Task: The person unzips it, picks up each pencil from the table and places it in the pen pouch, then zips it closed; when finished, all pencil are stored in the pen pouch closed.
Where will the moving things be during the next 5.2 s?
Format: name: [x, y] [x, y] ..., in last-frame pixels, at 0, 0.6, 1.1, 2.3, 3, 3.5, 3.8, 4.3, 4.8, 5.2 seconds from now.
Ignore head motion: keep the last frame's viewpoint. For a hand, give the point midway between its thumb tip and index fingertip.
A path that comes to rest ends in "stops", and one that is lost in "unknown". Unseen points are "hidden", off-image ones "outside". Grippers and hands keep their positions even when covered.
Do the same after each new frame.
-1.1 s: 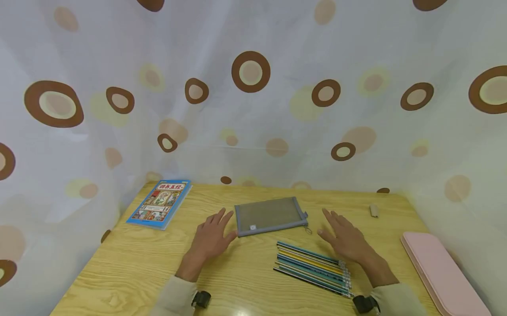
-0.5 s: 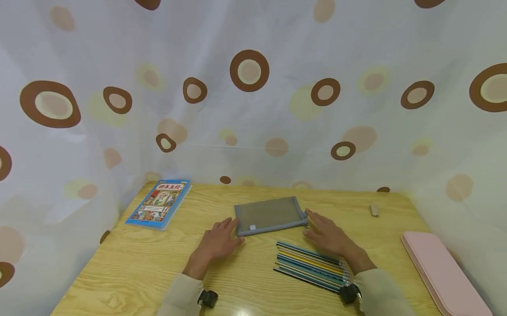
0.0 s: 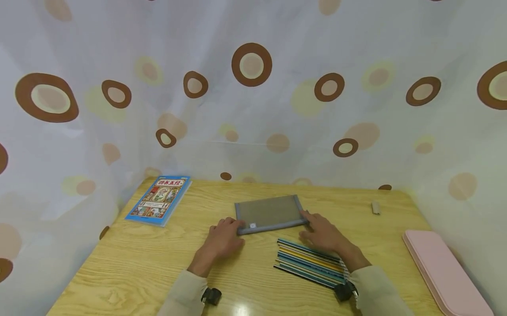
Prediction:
gray mesh zipper pen pouch: [270, 214] [272, 213] [274, 211] [270, 214] [256, 210] [253, 210] [252, 210] stops
left hand: [250, 227] [247, 219] [247, 214] [250, 207] [292, 219] [296, 217] [295, 213] stops
right hand: [305, 218] [309, 215] [312, 205] [310, 210] [301, 211] [299, 213] stops

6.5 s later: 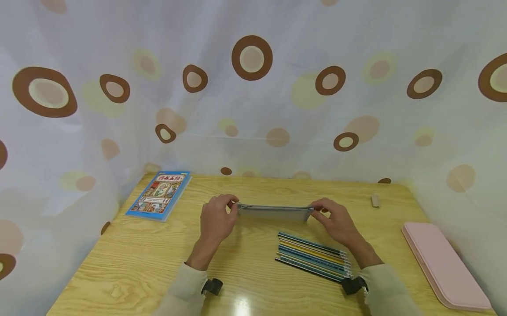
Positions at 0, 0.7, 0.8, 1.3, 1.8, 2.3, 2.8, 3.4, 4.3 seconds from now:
gray mesh zipper pen pouch: [273, 212] [274, 213] [274, 214] [273, 214] [273, 218] [262, 214] [256, 212] stops
left hand: [244, 201] [240, 209] [246, 212] [252, 218] [255, 221] [251, 220] [255, 226] [259, 225] [259, 226]
right hand: [313, 209] [316, 208] [316, 208] [314, 211] [313, 215] [311, 219] [318, 232] [322, 240] [323, 243]

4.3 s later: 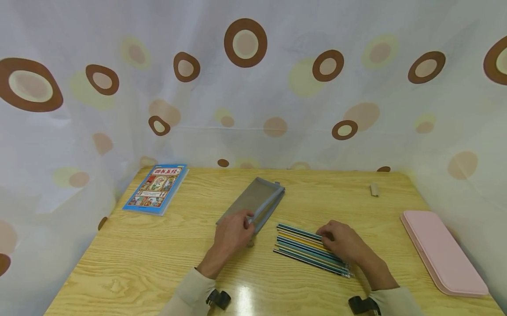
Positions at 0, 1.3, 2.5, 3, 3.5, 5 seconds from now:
teal pencil: [311, 233] [306, 215] [268, 225] hidden hidden hidden
right hand: [322, 233] [310, 211] [277, 205] [273, 204] [268, 207] [309, 227]

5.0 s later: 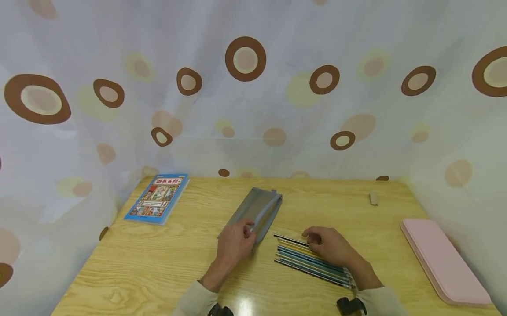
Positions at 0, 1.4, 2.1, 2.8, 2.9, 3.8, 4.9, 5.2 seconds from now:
black pencil: [305, 244] [307, 237] [305, 221] [290, 222] [288, 223] hidden hidden hidden
right hand: [309, 237] [311, 234] [307, 219] [295, 213] [292, 213] [273, 212] [277, 216] [284, 221]

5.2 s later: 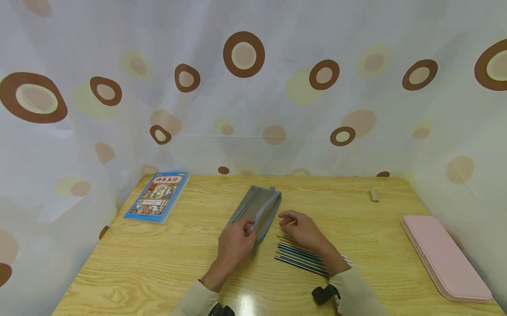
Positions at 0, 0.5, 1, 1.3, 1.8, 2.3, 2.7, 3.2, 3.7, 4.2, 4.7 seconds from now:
yellow pencil: [292, 241] [292, 241] [292, 241] [305, 245] [310, 243] [309, 236] [305, 220] [296, 216] [280, 224] [273, 224] hidden
right hand: [285, 218] [298, 228] [308, 235] [310, 235] [313, 234] [313, 231] [310, 218] [298, 206] [286, 211] [281, 211] [276, 209]

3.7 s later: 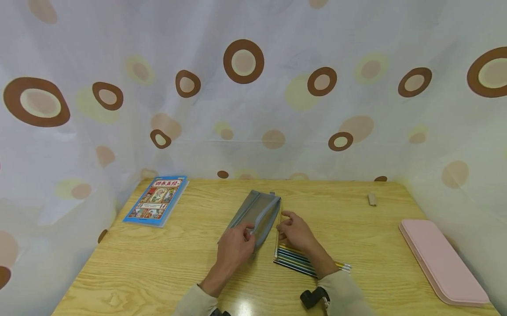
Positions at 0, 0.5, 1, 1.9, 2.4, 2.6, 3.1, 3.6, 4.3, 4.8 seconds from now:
yellow pencil with dark stripe: [299, 251] [299, 251] [299, 251] [299, 251] [299, 251] [299, 251] [299, 251] [308, 250] [307, 248] [304, 239]
right hand: [285, 215] [279, 215] [274, 213] [282, 220] [293, 229] [298, 236] [307, 242] [315, 244] [313, 244] [306, 231]

